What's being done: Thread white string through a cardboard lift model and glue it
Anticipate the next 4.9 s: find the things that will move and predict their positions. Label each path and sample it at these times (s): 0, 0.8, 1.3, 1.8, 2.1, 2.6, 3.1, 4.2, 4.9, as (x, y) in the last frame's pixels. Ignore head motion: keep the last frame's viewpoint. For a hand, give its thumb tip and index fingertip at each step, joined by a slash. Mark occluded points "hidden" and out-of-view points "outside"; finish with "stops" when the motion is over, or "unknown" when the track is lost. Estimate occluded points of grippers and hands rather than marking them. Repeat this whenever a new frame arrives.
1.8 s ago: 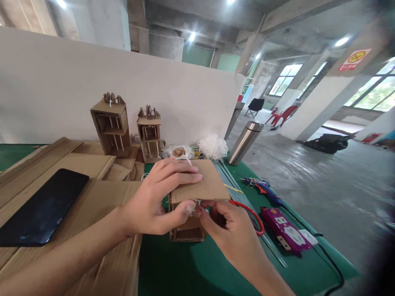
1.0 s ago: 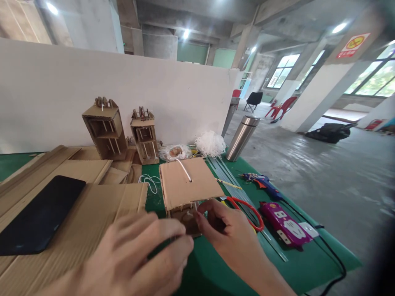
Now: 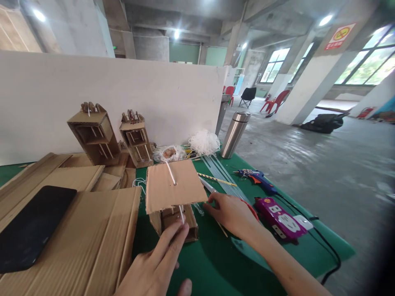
long wooden skewer: (218, 224) (279, 218) (258, 222) (239, 212) (241, 212) (244, 211) (243, 211) (246, 211) (246, 213)
left hand: (173, 278)/(188, 228) (169, 276)/(181, 226) (169, 279)/(183, 228) stops
right hand: (210, 203)/(211, 206) (249, 213)/(238, 217) (223, 219)/(214, 220) (208, 215)/(200, 221) (211, 213)/(203, 220) (214, 213)/(206, 220) (212, 213)/(204, 220) (213, 213)/(206, 221) (213, 214)/(206, 223)

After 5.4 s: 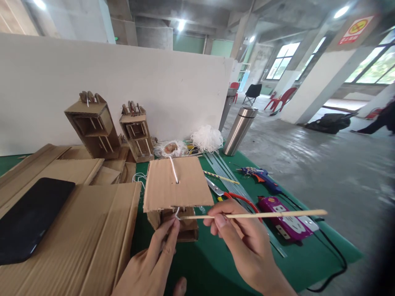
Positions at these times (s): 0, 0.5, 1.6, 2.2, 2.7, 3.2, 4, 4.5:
long wooden skewer: (253, 215) (259, 224) (259, 254) (258, 228) (253, 227) (247, 223) (247, 224) (246, 227)
left hand: (164, 271)/(179, 223) (167, 270)/(180, 221) (168, 269)/(184, 224) (166, 275)/(183, 231) stops
right hand: (218, 216)/(208, 224) (220, 220)/(209, 226) (227, 240)/(215, 241) (222, 223)/(211, 223) (224, 223)/(214, 226) (221, 219)/(212, 222) (223, 219)/(215, 223) (221, 223)/(210, 223)

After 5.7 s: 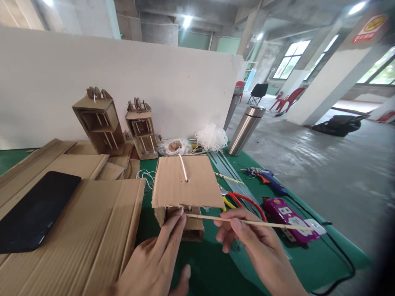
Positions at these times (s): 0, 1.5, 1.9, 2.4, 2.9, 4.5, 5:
long wooden skewer: (251, 222) (258, 230) (276, 233) (255, 227) (221, 221) stops
blue hot glue gun: (267, 178) (267, 178) (267, 178) (267, 178) (267, 178) (268, 177) (260, 185)
left hand: (181, 257)/(188, 217) (175, 261)/(185, 239) (177, 260)/(188, 241) (175, 262)/(188, 238) stops
right hand: (232, 220)/(221, 221) (233, 224)/(221, 223) (245, 221)/(232, 216) (230, 206)/(221, 200) (227, 218)/(201, 198) (263, 183)/(274, 181) unknown

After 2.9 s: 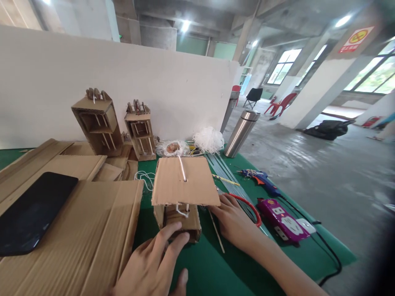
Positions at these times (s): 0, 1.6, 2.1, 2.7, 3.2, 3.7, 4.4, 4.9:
blue hot glue gun: (262, 179) (263, 179) (255, 186) (234, 204) (228, 205) (227, 205) (231, 206) (231, 205)
right hand: (224, 219)/(199, 199) (258, 185)/(268, 183) unknown

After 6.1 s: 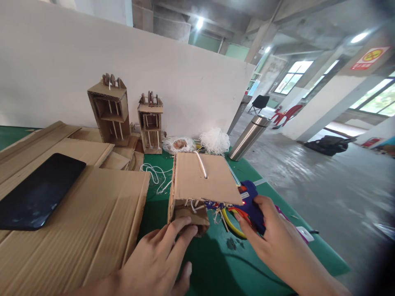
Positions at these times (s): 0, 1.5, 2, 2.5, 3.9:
blue hot glue gun: (247, 203) (249, 205) (250, 204) (251, 206) (271, 175)
right hand: (240, 212)/(246, 207) (239, 213)/(247, 205) (239, 212)/(248, 203) (238, 213)/(248, 205) (266, 174)/(274, 183)

